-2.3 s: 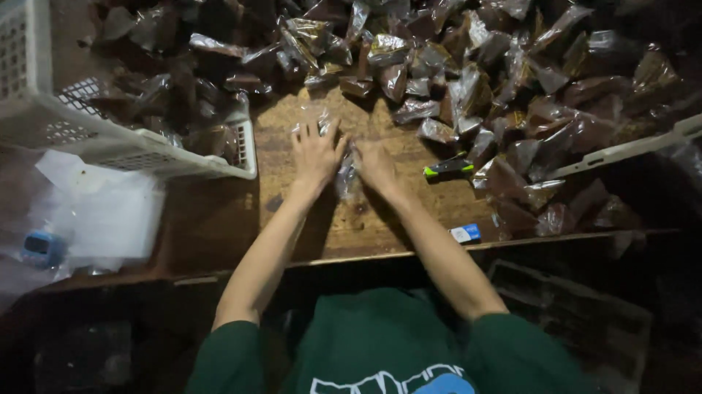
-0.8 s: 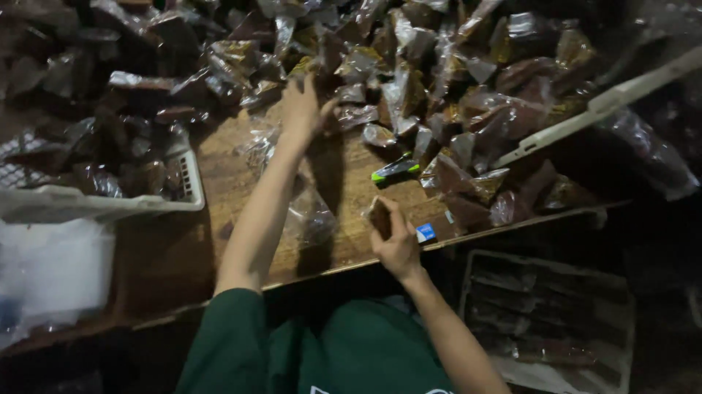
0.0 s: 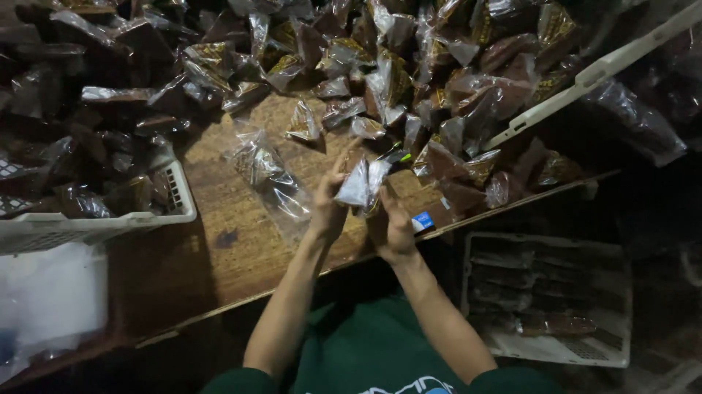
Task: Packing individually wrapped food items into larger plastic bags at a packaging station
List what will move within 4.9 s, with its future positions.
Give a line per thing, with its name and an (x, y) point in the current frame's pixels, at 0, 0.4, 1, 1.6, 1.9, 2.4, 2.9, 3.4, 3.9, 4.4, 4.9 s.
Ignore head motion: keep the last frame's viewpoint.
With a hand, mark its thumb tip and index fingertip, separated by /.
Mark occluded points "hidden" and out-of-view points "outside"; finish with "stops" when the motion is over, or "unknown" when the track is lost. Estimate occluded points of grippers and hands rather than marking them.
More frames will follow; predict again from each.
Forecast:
clear plastic bag of wrapped snacks: (274, 186) (274, 186) (274, 186) (290, 187) (283, 185) (276, 185) (271, 176) (274, 187) (270, 186) (274, 193) (276, 195)
wrapped brown triangular snack: (377, 181) (362, 191) (352, 198) (360, 200) (294, 220) (296, 219) hidden hidden hidden hidden hidden
wrapped brown triangular snack: (353, 184) (336, 192) (292, 215) (303, 220) (291, 223) (279, 232) (282, 212) hidden hidden hidden hidden
left hand: (346, 178)/(352, 158) (327, 203)/(334, 147) (311, 243)/(297, 196) (297, 244)/(305, 200) (299, 215)/(296, 217) (290, 230)/(284, 225) (293, 214)/(278, 203) (294, 237)/(289, 227) (292, 239)/(292, 249) (309, 239)/(305, 252) (320, 248)/(319, 252)
right hand: (385, 185)/(377, 170) (370, 181)/(351, 172) (348, 220)/(343, 192) (373, 222)/(339, 202) (300, 233)/(284, 222) (299, 230)/(302, 198) (293, 231)/(288, 211) (301, 208)/(296, 204) (295, 217)/(295, 201) (302, 209)/(303, 200) (288, 223)/(293, 200)

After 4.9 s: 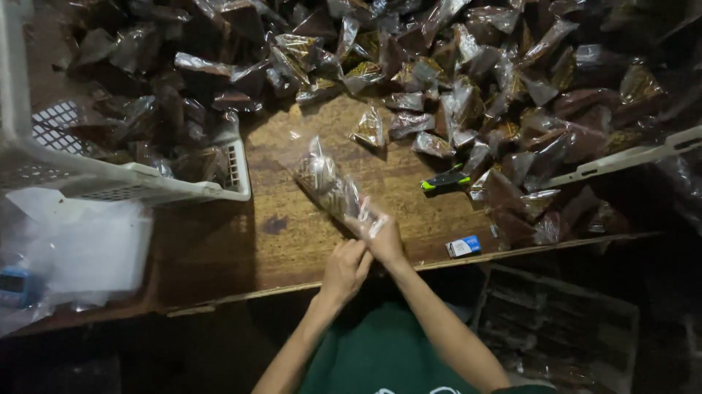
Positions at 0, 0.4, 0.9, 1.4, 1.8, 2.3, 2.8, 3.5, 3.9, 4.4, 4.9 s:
clear plastic bag of wrapped snacks: (336, 192) (336, 191) (327, 173) (322, 170) (322, 170) (322, 170) (322, 170) (322, 170) (304, 165) (306, 168) (315, 163)
wrapped brown triangular snack: hidden hidden hidden hidden hidden (412, 116) (409, 212) (382, 211) (406, 235) (373, 218) (367, 191)
wrapped brown triangular snack: hidden hidden hidden hidden outside outside (254, 6) (363, 199) hidden hidden hidden
left hand: (369, 250)/(366, 254) (326, 169)/(315, 157) (337, 150)/(318, 132) (342, 120)/(319, 80) (327, 40)/(318, 3) (363, 83)/(363, 46) (280, 30)/outside (366, 214)/(367, 177) (355, 212)/(351, 190) (368, 221)/(363, 189) (365, 210)/(354, 171)
right hand: (345, 220)/(351, 199) (345, 231)/(346, 209) (321, 205)/(331, 176) (409, 237)/(434, 202) (414, 221)/(412, 209) (420, 109)/(416, 96) (404, 219)/(411, 196) (377, 230)/(377, 186) (403, 259)/(397, 207) (363, 223)/(366, 189) (373, 188)/(380, 198)

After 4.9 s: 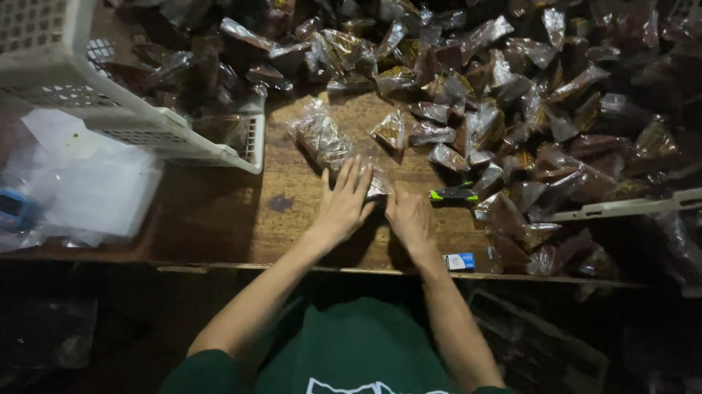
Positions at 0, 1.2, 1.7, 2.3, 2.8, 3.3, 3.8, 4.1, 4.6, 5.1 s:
clear plastic bag of wrapped snacks: (335, 151) (344, 149) (341, 135) (346, 140) stops
wrapped brown triangular snack: (389, 130) (389, 130) (389, 130) (389, 130) (389, 130) (389, 130) (389, 130) (399, 122) (398, 146) (398, 196)
wrapped brown triangular snack: hidden hidden hidden hidden hidden (299, 160) (343, 172) (422, 211) (455, 216) (410, 210)
left hand: (373, 205)/(371, 166) (329, 203)/(334, 192) (351, 202)/(345, 190) (266, 133)/(264, 118) (345, 116)/(355, 88) (318, 157)/(297, 148) (362, 181)/(349, 156) (418, 143)/(406, 116) (411, 161)/(406, 141) (400, 191)/(406, 172)
right hand: (386, 186)/(389, 198) (346, 185)/(350, 170) (355, 167)/(358, 160) (393, 232)/(395, 225) (409, 206)/(418, 189) (412, 218)/(412, 215) (414, 224)/(420, 201) (419, 222)/(424, 204) (437, 216)/(457, 203) (400, 221)/(420, 188)

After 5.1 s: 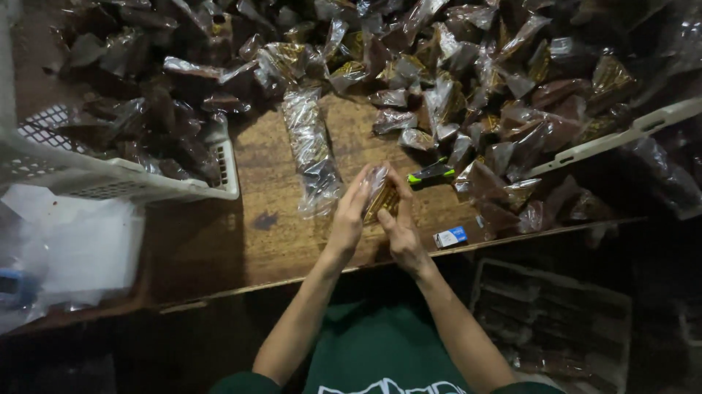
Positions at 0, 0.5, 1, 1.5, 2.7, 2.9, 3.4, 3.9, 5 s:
clear plastic bag of wrapped snacks: (311, 151) (311, 151) (311, 145) (314, 145) (315, 150) (317, 154) (313, 154) (313, 172) (370, 214)
wrapped brown triangular snack: (374, 188) (356, 200) (391, 213) (373, 213) hidden hidden hidden hidden hidden
wrapped brown triangular snack: (385, 199) (364, 204) (396, 215) (383, 218) hidden hidden hidden hidden hidden
left hand: (370, 183)/(374, 163) (346, 187)/(353, 163) (337, 188)/(332, 183) (328, 211)/(329, 194) (345, 220)/(339, 224) (346, 222)/(344, 228) (346, 230)/(346, 233) (371, 241)/(364, 240) (385, 223)/(381, 196)
right hand: (378, 212)/(390, 175) (363, 209)/(362, 166) (394, 236)/(390, 196) (370, 225)/(360, 214) (359, 192)/(352, 199) (349, 200)/(343, 202) (343, 208)/(340, 206) (357, 192)/(352, 181) (409, 199)/(401, 197)

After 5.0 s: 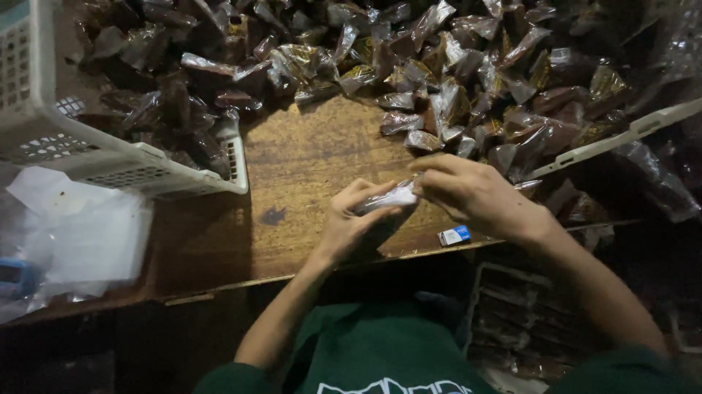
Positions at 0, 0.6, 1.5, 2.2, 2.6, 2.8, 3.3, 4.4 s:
clear plastic bag of wrapped snacks: (384, 205) (375, 180) (371, 194) (374, 188) (375, 178) (381, 175) (382, 175) (327, 171)
green and black stapler: (436, 175) (436, 175) (436, 175) (436, 175) (418, 177) (423, 161) (436, 188) (425, 187)
left hand: (396, 215)/(393, 189) (388, 171)/(382, 168) (363, 249)/(359, 236) (370, 240)/(372, 229) (374, 200)/(371, 195) (389, 198)/(383, 193) (401, 203)/(395, 199) (317, 172)/(281, 158)
right hand: (422, 192)/(414, 189) (371, 133)/(386, 118) (370, 238)/(369, 244) (382, 237)/(376, 228) (421, 192)/(419, 175) (415, 172)/(416, 164) (432, 160)/(419, 187) (407, 180)/(415, 185)

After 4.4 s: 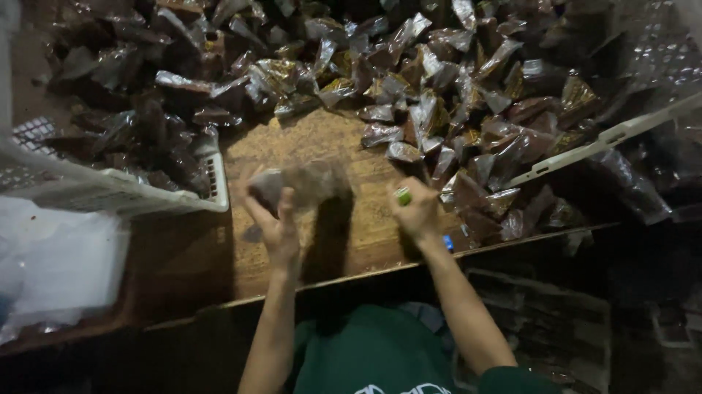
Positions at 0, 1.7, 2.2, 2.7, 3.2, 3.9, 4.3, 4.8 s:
green and black stapler: (405, 195) (385, 208) (380, 211) (399, 177) stops
empty clear plastic bag: hidden hidden hidden hidden (84, 281) (312, 214) (297, 195) (319, 192)
wrapped brown triangular snack: hidden hidden (199, 138) (221, 147) stops
left hand: (291, 185)/(255, 172) (332, 210)/(323, 193) (214, 155)/(179, 128) (151, 253)/(115, 247) (109, 274)/(112, 262) (297, 198)/(284, 165) (345, 218)/(331, 189) (341, 240)/(344, 232)
right hand: (387, 188)/(394, 193) outside (392, 236)/(387, 233) (382, 231)/(380, 223) (384, 228)/(383, 226) (357, 239)/(356, 239) (352, 225)/(352, 226) (350, 230)/(362, 194)

